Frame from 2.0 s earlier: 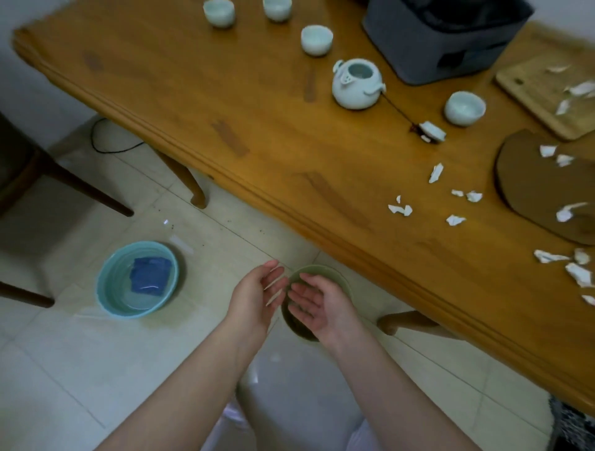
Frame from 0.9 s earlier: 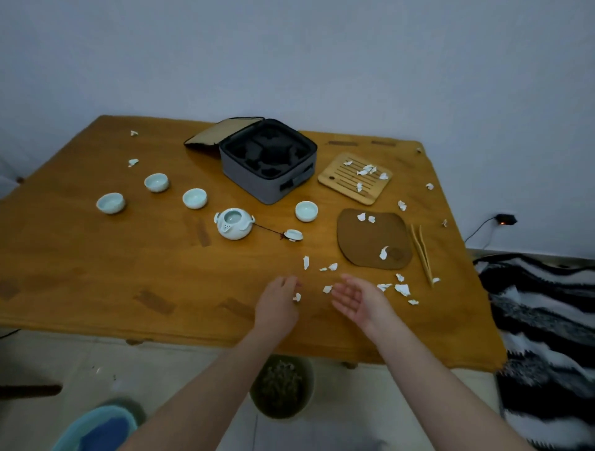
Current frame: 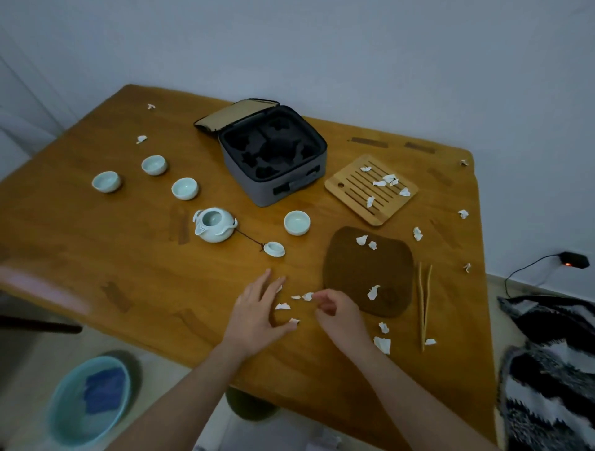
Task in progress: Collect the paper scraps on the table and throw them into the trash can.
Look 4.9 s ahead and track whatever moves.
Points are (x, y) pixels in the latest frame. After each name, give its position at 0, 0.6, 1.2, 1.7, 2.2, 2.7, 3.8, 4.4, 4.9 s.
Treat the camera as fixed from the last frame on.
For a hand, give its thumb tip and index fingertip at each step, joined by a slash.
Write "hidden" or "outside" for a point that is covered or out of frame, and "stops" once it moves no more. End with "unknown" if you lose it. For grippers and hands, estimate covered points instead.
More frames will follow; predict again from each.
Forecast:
bunch of white paper scraps: (295, 299) (308, 296) hidden hidden (330, 324) (341, 323) hidden hidden (307, 301)
large white paper scrap: (382, 345) (382, 345) (382, 345) (378, 337) (371, 307) (343, 315) hidden hidden hidden
curled white paper scrap: (374, 292) (374, 292) (374, 292) (374, 292) (374, 292) (374, 292) (365, 281) (366, 292) (336, 291)
left hand: (298, 323)/(286, 275) (314, 295)/(306, 291) (305, 268)/(297, 289) (309, 283)/(307, 305) (331, 300)/(334, 308) (353, 304)/(362, 303) (269, 299)/(247, 318) (261, 304)/(255, 311) (314, 289)/(312, 296)
right hand: (318, 309)/(310, 297) (357, 304)/(346, 293) (367, 334)/(377, 316) (373, 340)/(372, 324) (369, 309)/(363, 301) (343, 305)/(342, 295) (370, 291)/(367, 283) (372, 293)/(367, 288) (337, 291)/(334, 275)

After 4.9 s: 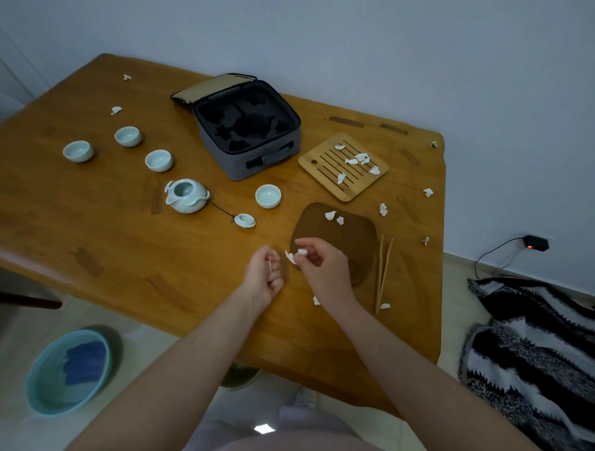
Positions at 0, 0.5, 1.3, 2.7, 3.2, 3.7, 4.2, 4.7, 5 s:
bunch of white paper scraps: (271, 267) (292, 275) (289, 273) hidden hidden (300, 291) (203, 247) (116, 217) (86, 192)
curled white paper scrap: (295, 255) (293, 274) hidden hidden hidden hidden hidden hidden hidden
white paper scrap: (316, 300) (316, 300) (316, 300) (339, 294) hidden hidden hidden hidden hidden
small white paper scrap: (385, 306) (385, 306) hidden hidden (359, 285) hidden hidden hidden hidden
left hand: (277, 256)/(274, 261) (298, 256)/(295, 261) (292, 254)/(293, 259) (333, 293)/(332, 278) (325, 277)/(340, 288) (306, 267)/(315, 278) (214, 239)/(205, 242) (122, 203)/(116, 204) (86, 177)/(90, 173)
right hand: (296, 255)/(294, 240) (293, 261)/(289, 259) (342, 324)/(333, 303) (385, 313)/(378, 311) (361, 286)/(362, 289) (302, 274)/(297, 272) (209, 232)/(207, 223) (160, 209)/(156, 198) (137, 183)/(133, 174)

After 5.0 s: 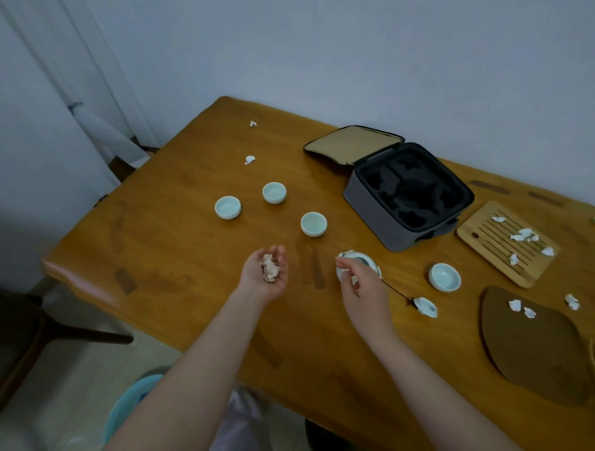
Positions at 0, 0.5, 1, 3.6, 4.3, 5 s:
bunch of white paper scraps: (270, 268) (230, 219) (227, 204) hidden (334, 361) (335, 436)
left hand: (267, 249)/(278, 248) (202, 176)/(212, 174) (197, 152)/(204, 150) (363, 305)/(373, 309) (371, 378)/(375, 406) outside
right hand: (345, 271)/(335, 257) (258, 176)/(254, 166) (247, 160)/(248, 156) (354, 321)/(352, 314) (410, 421)/(399, 407) outside

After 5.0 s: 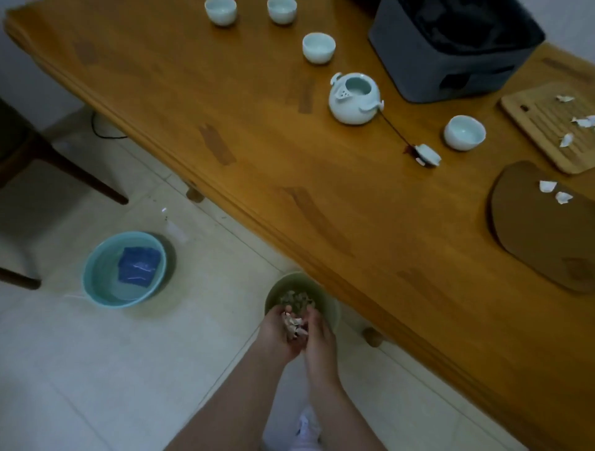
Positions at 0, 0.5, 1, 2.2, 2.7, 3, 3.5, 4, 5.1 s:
bunch of white paper scraps: (295, 325) (301, 311) (301, 311) (301, 311) hidden hidden hidden hidden hidden
left hand: (288, 310)/(306, 312) (289, 308)/(295, 310) (281, 297)/(290, 300) (476, 302)/(505, 288) (568, 284)/(568, 264) outside outside outside (564, 190)/(545, 173)
right hand: (306, 311)/(303, 306) (337, 298)/(329, 306) (334, 300)/(322, 302) outside outside outside outside outside outside

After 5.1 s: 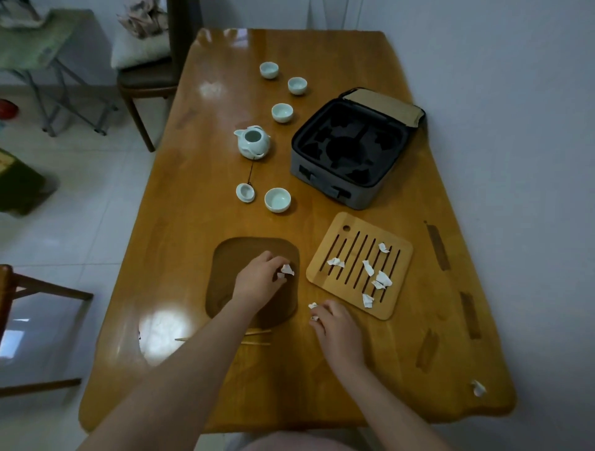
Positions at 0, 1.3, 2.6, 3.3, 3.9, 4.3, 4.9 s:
bunch of white paper scraps: (285, 271) (309, 280) (341, 292) (318, 294) (310, 286) (318, 277) (336, 268)
white paper scrap: (336, 262) (336, 262) (336, 262) (336, 262) (334, 261) (322, 262) hidden
left hand: (284, 275)/(288, 257) (312, 265)/(322, 262) (342, 280)/(358, 272) (311, 276)/(328, 269) (303, 269)/(321, 269) (318, 259)/(329, 259) (337, 254)/(346, 253)
right hand: (311, 319)/(310, 305) (316, 277)/(311, 266) (369, 262)/(369, 248) (342, 266)/(339, 265) (333, 261)/(335, 251) (325, 264)/(322, 260) (380, 247)/(381, 236)

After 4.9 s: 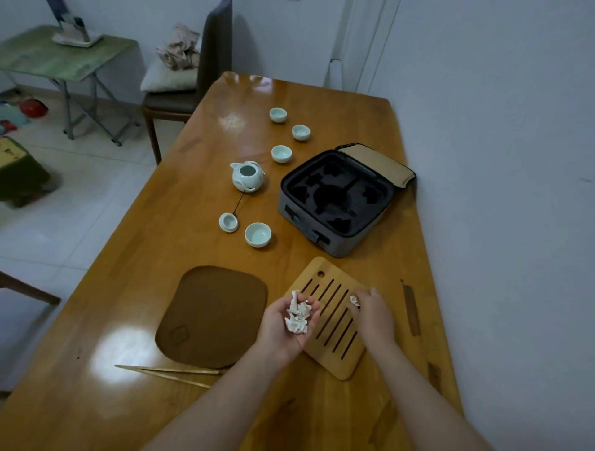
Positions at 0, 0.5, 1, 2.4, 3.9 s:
bunch of white paper scraps: (297, 314) (300, 321) (295, 333) (320, 420) (177, 351)
small white paper scrap: (354, 300) (299, 309) hidden hidden hidden
left hand: (301, 300)/(309, 300) (303, 302)/(317, 289) (294, 316)/(312, 307) (326, 400)/(345, 397) (183, 333)/(197, 323)
right hand: (350, 300)/(354, 288) (300, 311)/(299, 305) (322, 342)/(321, 334) outside/(409, 449) (207, 340)/(208, 322)

